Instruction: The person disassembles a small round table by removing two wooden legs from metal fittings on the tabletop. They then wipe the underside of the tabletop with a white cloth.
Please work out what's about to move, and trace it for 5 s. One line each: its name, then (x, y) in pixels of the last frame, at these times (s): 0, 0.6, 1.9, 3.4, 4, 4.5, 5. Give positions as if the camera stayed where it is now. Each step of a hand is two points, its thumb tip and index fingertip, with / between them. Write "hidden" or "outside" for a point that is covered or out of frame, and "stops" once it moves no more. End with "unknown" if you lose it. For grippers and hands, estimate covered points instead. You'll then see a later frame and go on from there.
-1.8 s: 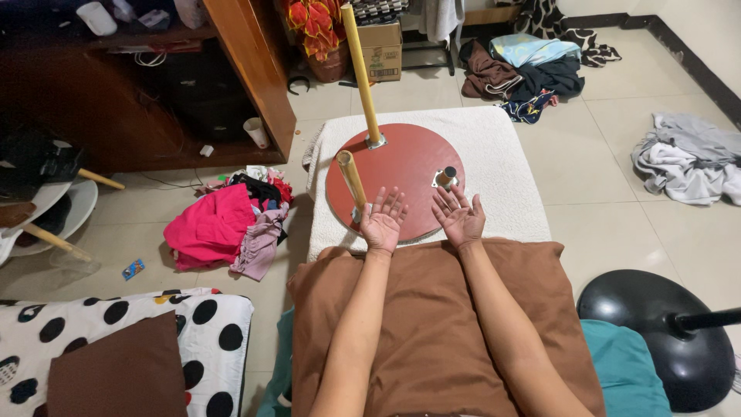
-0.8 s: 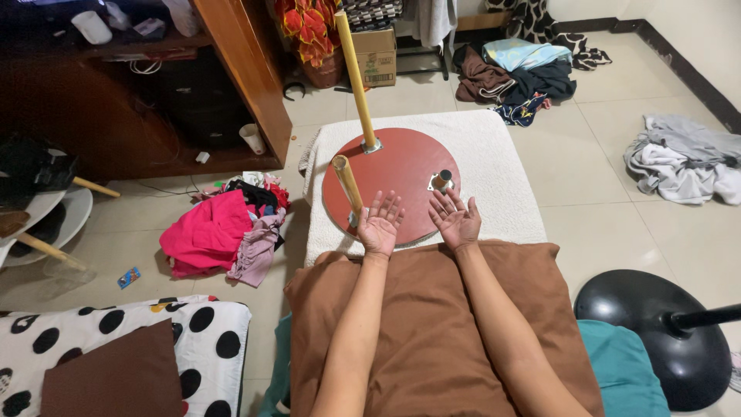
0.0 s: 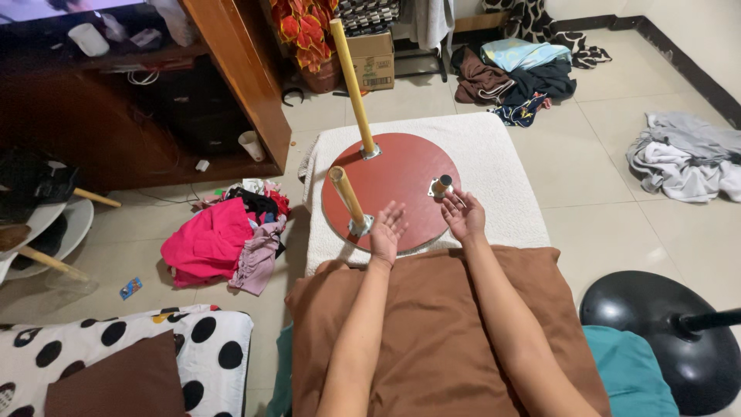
left hand: (380, 212)/(394, 203) (415, 235)/(404, 222) (358, 207)/(342, 198) (360, 209)/(344, 200) (402, 223)/(405, 204) (371, 201)/(345, 194) (352, 196)/(330, 183)
right hand: (469, 191)/(455, 188) (438, 185)/(452, 172) (432, 181)/(445, 170) (435, 185)/(430, 182) (438, 185)/(435, 181) (436, 183)/(438, 176) (437, 181)/(442, 178)

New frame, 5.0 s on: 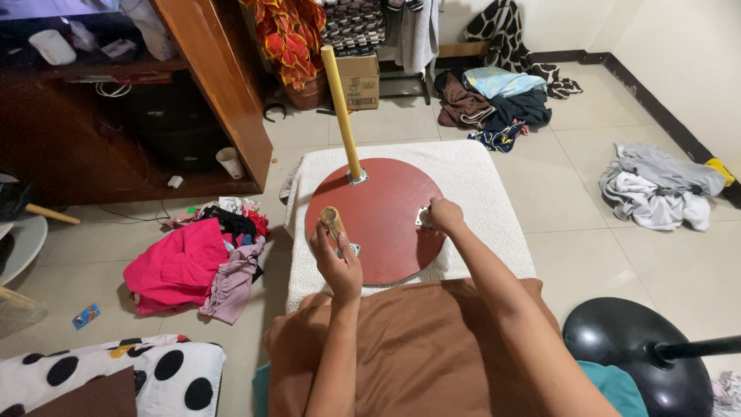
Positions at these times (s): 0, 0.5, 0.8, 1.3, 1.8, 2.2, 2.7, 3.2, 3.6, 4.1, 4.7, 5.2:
round red-brown tabletop: (376, 220) (376, 220) (376, 220) (376, 220) (376, 220) (376, 220) (376, 220) (376, 220) (376, 220) (378, 227) (382, 233) (387, 234)
short wooden leg with black cap: (428, 215) (428, 215) (429, 216) (429, 215) (429, 215) (431, 217) (467, 224) (483, 247) (484, 253) (484, 262) stops
long wooden table leg: (337, 232) (337, 234) (337, 235) (337, 234) (339, 235) (339, 235) (339, 235) (338, 236) (337, 231) (338, 231) (353, 246) (381, 254)
long wooden table leg: (343, 114) (343, 114) (343, 114) (343, 114) (343, 114) (343, 114) (343, 114) (343, 114) (343, 114) (343, 114) (338, 123) (336, 129)
left hand: (343, 235)/(320, 221) (342, 235)/(322, 221) (343, 236)/(322, 223) (342, 236)/(322, 223) (343, 237)/(323, 223) (344, 237)/(322, 222) (344, 237)/(322, 223) (348, 247)/(330, 230) (350, 255)/(337, 240) (349, 250)/(342, 243) (361, 259)/(349, 243) (349, 266)/(338, 257)
right hand: (428, 213)/(433, 209) (424, 210)/(435, 201) (425, 216)/(429, 208) (427, 212)/(426, 201) (427, 213)/(428, 208) (436, 225)/(431, 223) (462, 223)/(467, 212) (470, 244)/(481, 232) (458, 244)/(479, 224) (358, 266)/(365, 234) (333, 228)/(345, 228) (371, 234)/(375, 229)

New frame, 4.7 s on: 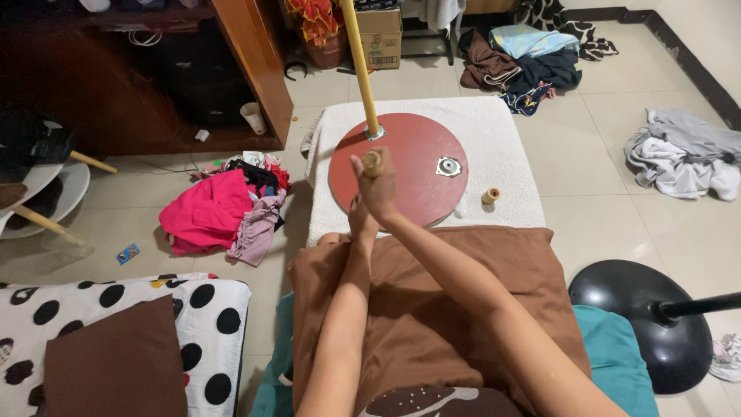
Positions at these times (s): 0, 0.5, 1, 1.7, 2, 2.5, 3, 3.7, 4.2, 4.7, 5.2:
round red-brown tabletop: (398, 171) (403, 174) (411, 175) (420, 175) (421, 172) (424, 168) (409, 182) (406, 176) (401, 176) (400, 180) (395, 180)
long wooden table leg: (372, 178) (398, 187) (424, 195) (450, 192) (445, 201) (449, 217) (458, 224) (475, 163) (485, 144) (481, 144) (478, 142)
long wooden table leg: (360, 64) (357, 71) (355, 81) (355, 88) (355, 87) (354, 86) (325, 120) (319, 137) (320, 166) (320, 175) (319, 174)
left hand: (378, 198)/(366, 184) (366, 207)/(356, 199) (358, 209)/(344, 209) (366, 160)/(346, 150) (362, 132)/(342, 120) (358, 105)/(330, 90) (333, 112)/(323, 106) (328, 130)/(310, 124) (332, 160)/(315, 159) (332, 170)/(312, 167) (330, 169)/(308, 164)
right hand: (354, 158)/(366, 159) (389, 165)/(393, 161) (422, 179)/(427, 175) (451, 175)/(456, 170) (443, 193)/(443, 192) (445, 223)/(448, 220) (456, 219)/(459, 220) (473, 145)/(486, 146) (484, 126)/(494, 127) (487, 106)/(508, 109) (494, 98)/(508, 97)

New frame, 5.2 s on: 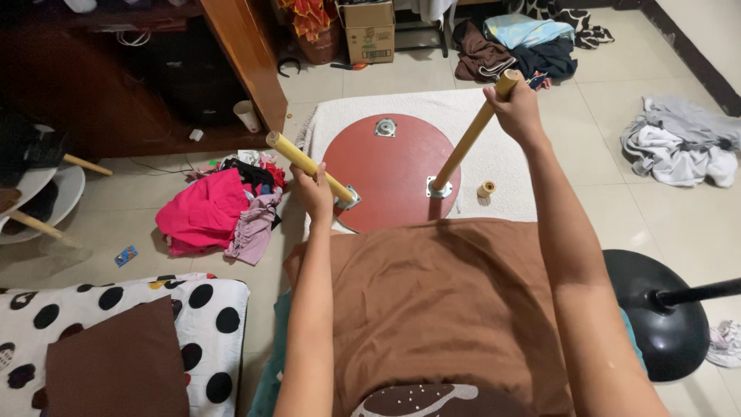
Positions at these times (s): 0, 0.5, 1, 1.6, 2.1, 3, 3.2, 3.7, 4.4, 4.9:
long wooden table leg: (471, 134) (470, 134) (467, 134) (480, 139) (474, 139) (474, 141) (468, 144) (472, 147) (472, 150) (466, 149)
right hand: (486, 89)/(500, 88) (488, 78)/(510, 81) (490, 85)/(497, 83) (504, 85)/(522, 94) (500, 94)/(506, 91) (500, 95)/(501, 97) (504, 107)/(488, 109) (501, 112)/(498, 106) (488, 115)/(501, 113) (473, 121)/(487, 112)

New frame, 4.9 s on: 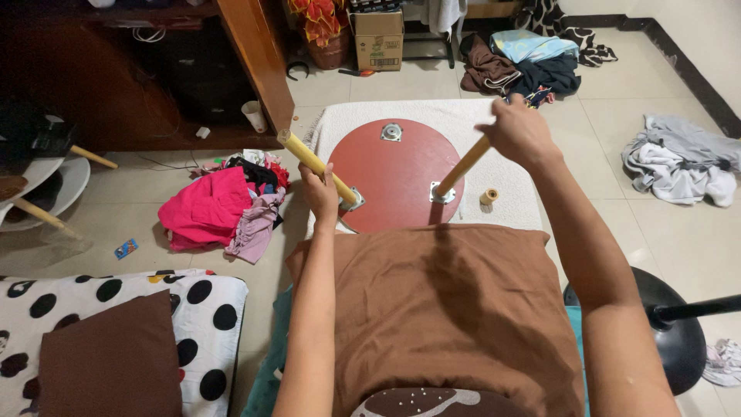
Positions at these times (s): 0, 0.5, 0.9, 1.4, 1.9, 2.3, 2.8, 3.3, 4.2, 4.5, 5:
left hand: (331, 164)/(306, 157) (331, 163)/(308, 156) (392, 164)/(391, 155) (478, 162)/(479, 139) (482, 167)/(474, 150) (481, 167)/(481, 148) (478, 157)/(466, 152) (465, 174)/(472, 159) (469, 174)/(474, 141) (474, 173)/(469, 157) (476, 176)/(465, 158)
right hand: (481, 129)/(495, 120) (493, 140)/(480, 135) (489, 121)/(505, 116) (490, 143)/(471, 130) (481, 140)/(503, 132) (491, 147)/(505, 120) (469, 149)/(487, 145) (481, 155)/(487, 135) (474, 155)/(486, 140) (472, 160)/(476, 137) (466, 150)/(492, 149)

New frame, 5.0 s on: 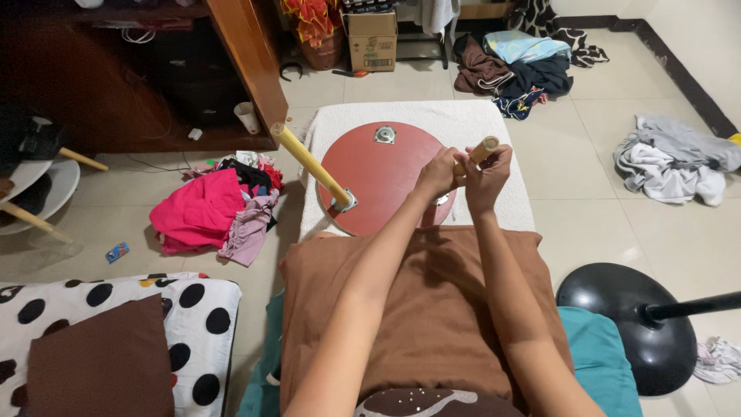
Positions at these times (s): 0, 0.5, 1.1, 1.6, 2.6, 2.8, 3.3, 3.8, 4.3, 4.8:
long wooden table leg: (468, 166) (461, 153) (465, 156) (458, 157) (470, 170) (468, 168) (463, 173) (467, 172) (459, 162) (448, 163)
left hand: (469, 178)/(458, 159) (464, 157)/(462, 144) (478, 165)/(451, 156) (457, 176)/(455, 145) (458, 180)/(459, 168) (453, 189)/(462, 160) (456, 185)/(461, 170) (462, 186)/(455, 175) (451, 182)/(454, 160) (452, 180)/(443, 171)
right hand: (458, 152)/(484, 150) (469, 144)/(469, 129) (459, 146)/(499, 137) (464, 148)/(469, 126) (470, 153)/(494, 148) (478, 160)/(495, 145) (491, 174)/(474, 159) (477, 156)/(508, 148) (474, 155)/(483, 130) (440, 163)/(455, 135)

